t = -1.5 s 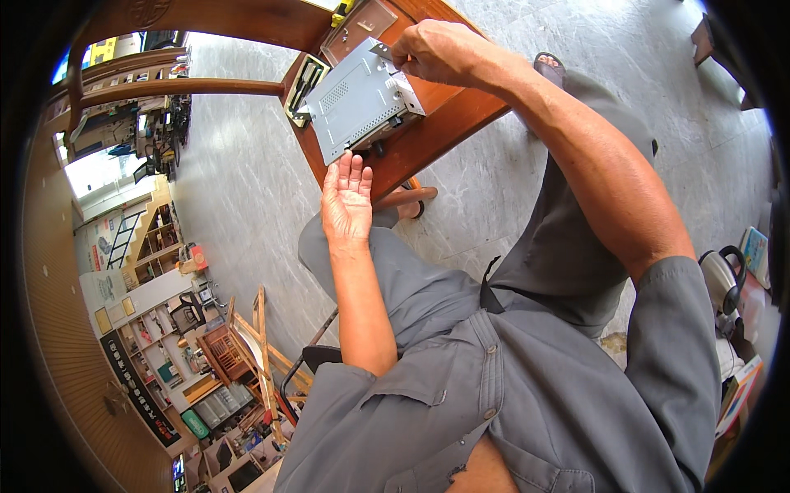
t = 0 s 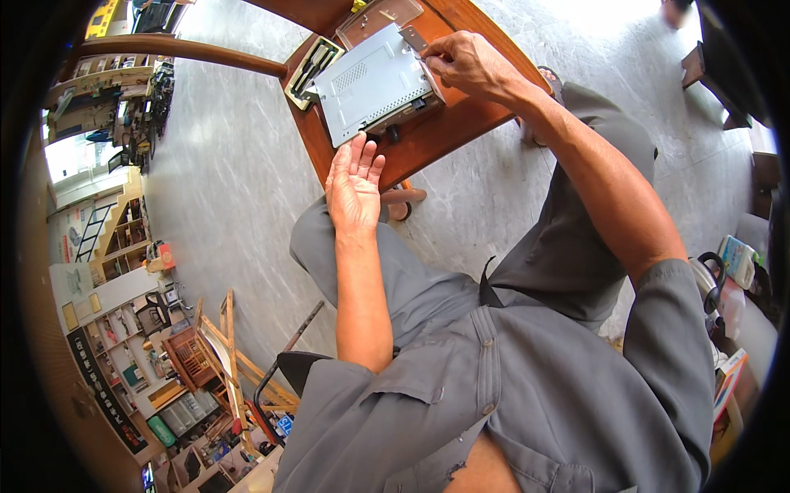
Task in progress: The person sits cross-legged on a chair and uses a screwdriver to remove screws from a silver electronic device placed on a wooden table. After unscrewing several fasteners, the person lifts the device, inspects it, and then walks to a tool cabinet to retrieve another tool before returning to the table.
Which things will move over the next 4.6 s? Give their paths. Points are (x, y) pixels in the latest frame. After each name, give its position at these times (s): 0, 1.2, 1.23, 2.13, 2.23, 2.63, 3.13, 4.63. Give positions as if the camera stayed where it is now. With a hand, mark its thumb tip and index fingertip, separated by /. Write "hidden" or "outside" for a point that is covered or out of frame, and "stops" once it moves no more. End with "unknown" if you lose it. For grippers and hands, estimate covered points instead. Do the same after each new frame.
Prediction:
small black precision screwdriver: (427, 57) (428, 61) (428, 61) (428, 59) (432, 57) (431, 56) (430, 64) (421, 19)
left hand: (343, 148)/(349, 139) (341, 144)/(350, 139) (342, 143)/(350, 138) (339, 139)/(350, 136) (344, 135)/(359, 133) (349, 126)/(361, 122) (341, 129)/(351, 131) (338, 132)/(348, 128)
right hand: (429, 59)/(424, 58) (429, 64)/(428, 58) (429, 63)/(428, 58) (428, 60)/(423, 56) (429, 58)/(425, 55) (430, 59)/(426, 55) (432, 68)/(431, 66) (429, 22)/(426, 21)

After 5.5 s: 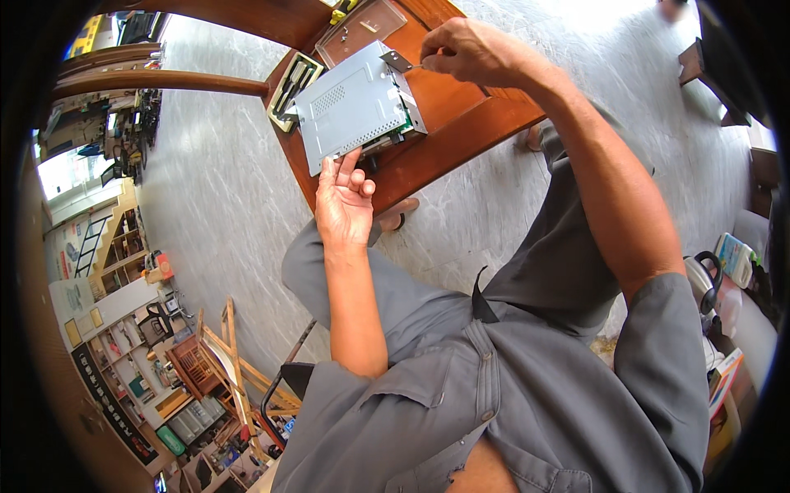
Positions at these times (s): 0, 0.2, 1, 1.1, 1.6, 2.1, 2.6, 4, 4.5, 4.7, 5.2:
silver metal electronic device: (357, 106) (357, 107) (353, 105) (352, 106) (354, 103) (352, 103) (351, 103) (369, 148) (361, 179) stops
small black precision screwdriver: (418, 65) (405, 67) (398, 61) (399, 60) (400, 55) (399, 56) hidden (435, 150) (394, 251) (453, 219) (455, 202)
left hand: (321, 161)/(338, 151) (320, 158)/(335, 149) (325, 155)/(337, 149) (325, 155)/(337, 148) (330, 153)/(341, 142) (334, 150)/(345, 142) (339, 149)/(346, 142) (316, 164)/(330, 167) (301, 172)/(317, 191) (297, 172)/(315, 191) (296, 177)/(307, 202)
right hand: (427, 59)/(428, 57) (412, 66)/(410, 61) (403, 64)/(407, 62) (405, 64)/(412, 62) (401, 62)/(411, 60) (401, 60)/(414, 58) (402, 60)/(416, 63) (434, 156)/(432, 144) (407, 253)/(420, 245) (428, 222)/(436, 216) (432, 211)/(434, 200)

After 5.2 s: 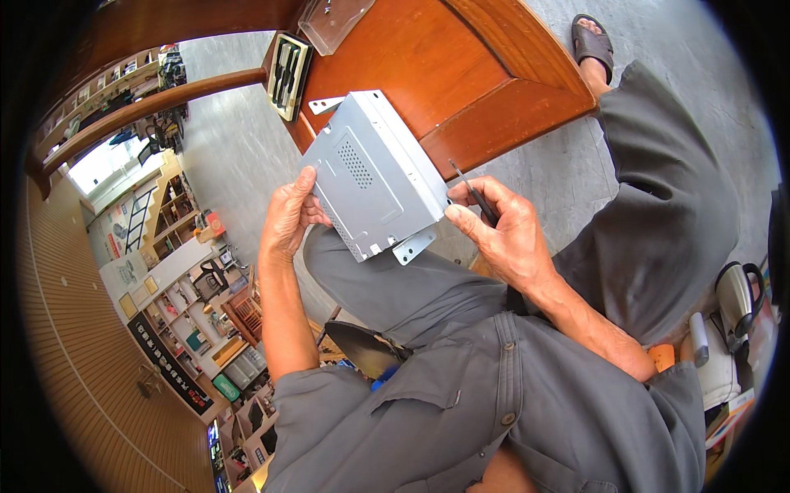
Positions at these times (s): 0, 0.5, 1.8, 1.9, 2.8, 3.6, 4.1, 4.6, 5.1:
silver metal electronic device: (373, 174) (375, 167) (360, 186) (361, 186) (380, 143) (373, 144) (373, 146) (365, 147) (364, 147)
small black precision screwdriver: (479, 200) (486, 184) (453, 240) (455, 240) (438, 134) (421, 129) (419, 134) (440, 141) (443, 154)
left hand: (306, 170)/(324, 190) (312, 181)/(331, 176) (307, 200)/(323, 186) (308, 200)/(323, 185) (315, 170)/(320, 167) (303, 166)/(311, 161) (302, 165)/(311, 158) (304, 162)/(314, 158) (303, 156)/(321, 152)
right hand: (450, 213)/(455, 195) (456, 190)/(461, 180) (419, 257)/(425, 225) (422, 255)/(426, 224) (461, 153)/(467, 148) (434, 127)/(430, 122) (426, 135)/(430, 131) (419, 172)/(420, 124) (439, 186)/(407, 125)

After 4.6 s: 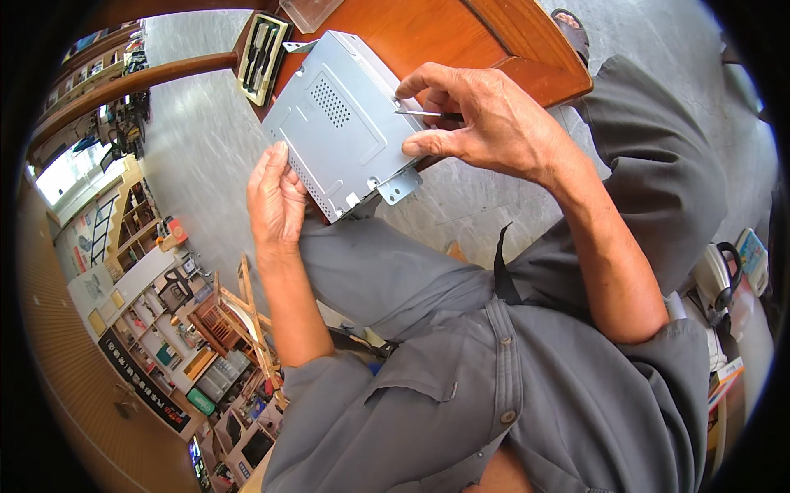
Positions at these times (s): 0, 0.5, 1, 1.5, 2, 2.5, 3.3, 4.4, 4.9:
silver metal electronic device: (348, 126) (346, 126) (346, 118) (349, 131) (364, 83) (354, 64) stops
small black precision screwdriver: (437, 115) (437, 130) (464, 99) (438, 164) outside outside outside outside hidden
left hand: (277, 146)/(288, 142) (277, 139)/(296, 136) (291, 137)/(309, 135) (300, 139)/(317, 142) (362, 141)/(391, 116) (385, 126)/(402, 90) (377, 138)/(402, 84) (387, 145)/(418, 95) (403, 132)/(421, 89)
right hand: (415, 146)/(415, 98) (431, 166)/(400, 99) (433, 115)/(449, 87) (408, 179)/(423, 146) outside outside outside outside outside

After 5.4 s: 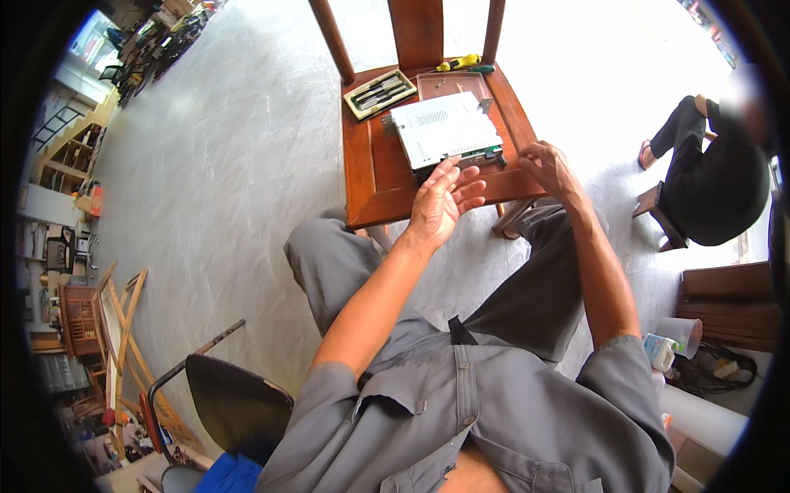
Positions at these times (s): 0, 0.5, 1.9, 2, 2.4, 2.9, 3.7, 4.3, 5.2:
left hand: (455, 171)/(459, 157) (448, 157)/(458, 146) (399, 237)/(416, 246) (374, 249)/(392, 256) (254, 391)/(265, 400) (230, 293)/(240, 297) (156, 218)/(161, 223) (109, 197)/(112, 197) (94, 183)/(96, 185)
right hand: (524, 160)/(523, 156) (539, 207)/(539, 197) (481, 339)/(490, 339) (466, 346)/(474, 345) (312, 271)/(323, 276) (309, 174)/(320, 180) (185, 96)/(189, 98) (163, 109)/(166, 110) (125, 114)/(126, 115)

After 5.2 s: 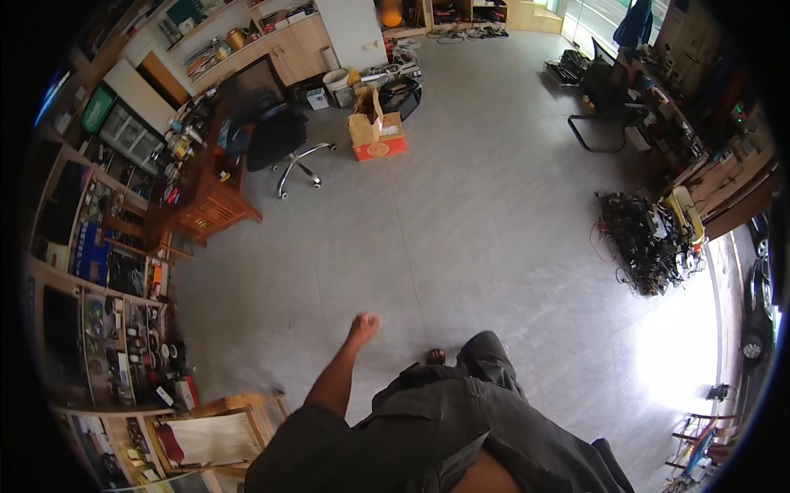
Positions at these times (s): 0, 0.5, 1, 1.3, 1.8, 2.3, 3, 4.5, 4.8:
left hand: (379, 319)/(378, 326) (412, 258)/(408, 263) (425, 162)/(424, 170) (424, 80)/(424, 82) (441, 102)/(442, 106) (427, 41)/(427, 44) outside outside outside
right hand: (509, 397)/(508, 397) (538, 245)/(539, 247) (530, 161)/(531, 165) (526, 141)/(526, 144) (512, 63)/(512, 65) (497, 53)/(498, 55) (470, 19)/(471, 21) (458, 22)/(458, 25) (457, 23)/(457, 27)

